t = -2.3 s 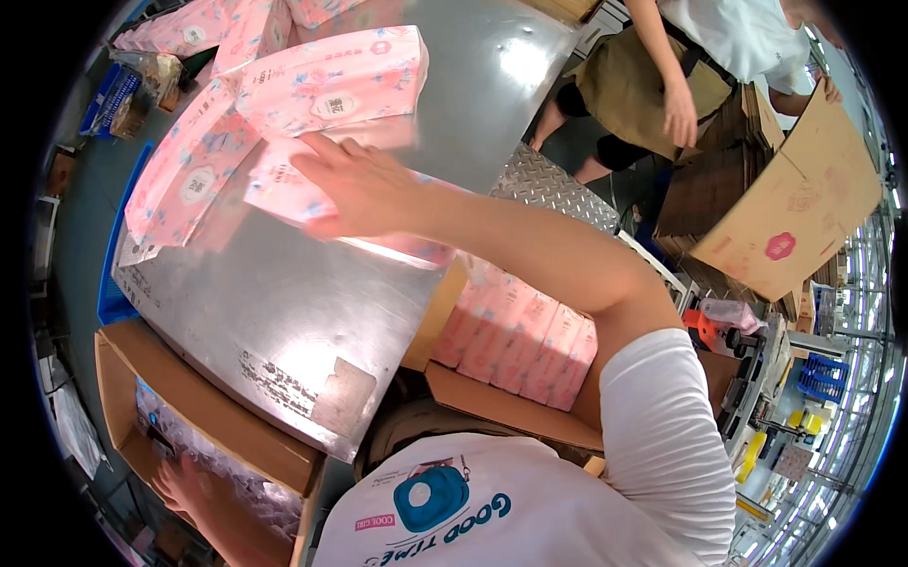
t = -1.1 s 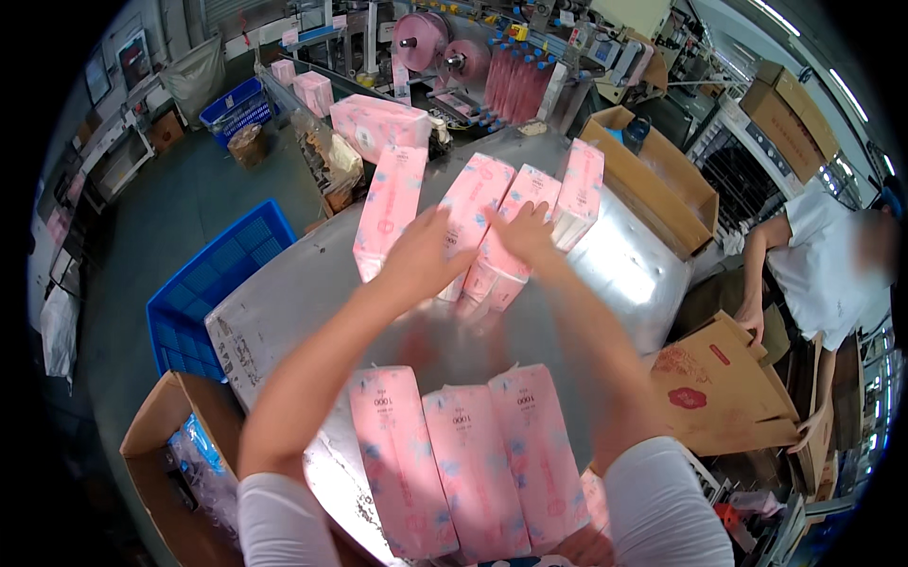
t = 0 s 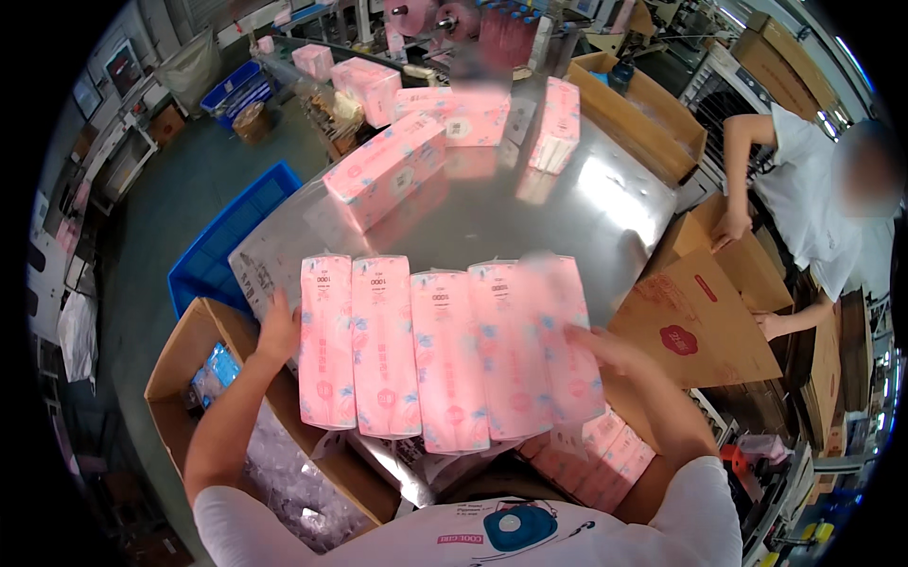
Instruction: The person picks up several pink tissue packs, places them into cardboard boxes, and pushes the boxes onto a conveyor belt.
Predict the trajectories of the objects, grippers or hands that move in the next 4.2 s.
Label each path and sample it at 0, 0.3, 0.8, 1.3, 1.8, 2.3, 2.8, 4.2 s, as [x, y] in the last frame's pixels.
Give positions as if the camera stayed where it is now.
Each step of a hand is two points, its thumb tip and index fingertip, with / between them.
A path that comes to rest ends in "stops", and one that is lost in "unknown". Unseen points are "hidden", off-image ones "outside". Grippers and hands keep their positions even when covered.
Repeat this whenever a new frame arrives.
row of pink tissue packs: [448, 354] [490, 365] [644, 477] [671, 475] [715, 529] [715, 529] [715, 529] hidden
pink tissue pack: [326, 342] [351, 341] [573, 425] hidden hidden hidden hidden hidden
pink tissue pack: [565, 340] [595, 357] [669, 515] hidden hidden hidden hidden hidden
cardboard box with tissue packs: [596, 461] [596, 461] [596, 461] [596, 461] [635, 478] [660, 508] [662, 502] [739, 493]
left hand: [306, 306]/[305, 285] [351, 305]/[375, 322] [546, 461]/[554, 450] [597, 444]/[620, 414] [550, 464]/[547, 445] [594, 469]/[581, 439] [637, 469]/[636, 447] [706, 467]/[711, 440]
right hand: [566, 336]/[568, 329] [605, 345]/[584, 352] [646, 535]/[649, 523] [632, 477]/[667, 463] [659, 513]/[677, 508] [666, 540]/[663, 544] [638, 536]/[654, 515] [732, 504]/[739, 502]

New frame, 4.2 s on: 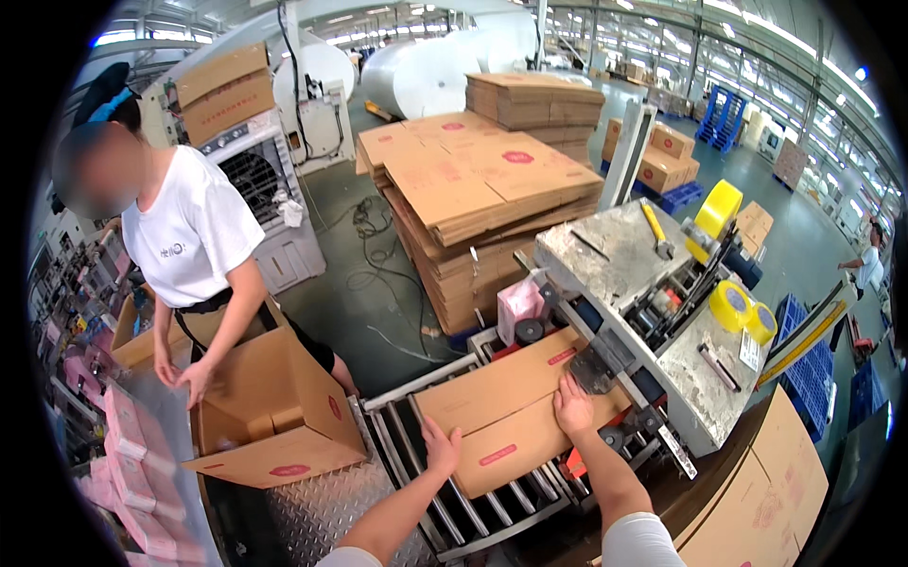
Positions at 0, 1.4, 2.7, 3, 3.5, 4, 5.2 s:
empty cardboard box: [755, 496] hidden [330, 558] [357, 563] outside [357, 529] [365, 536]
left hand: [460, 436]/[426, 419] outside [274, 558]/[259, 537] outside/[311, 566] [248, 526]/[253, 518] [250, 541]/[236, 522] outside

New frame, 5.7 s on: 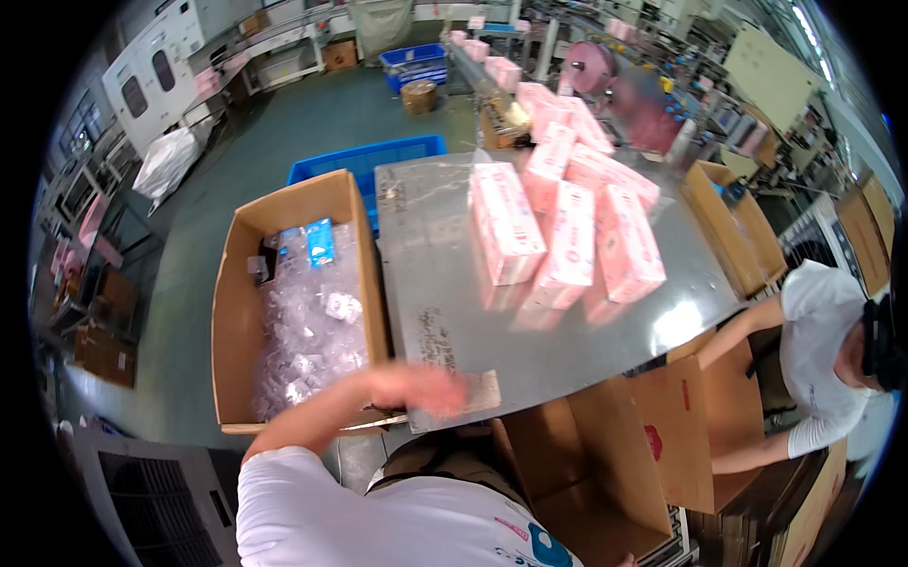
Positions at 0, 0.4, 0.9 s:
small clear plastic packet: hidden [372, 308] [343, 286]
left hand: [445, 380]/[461, 385] [379, 313]/[368, 320] [340, 271]/[343, 283]

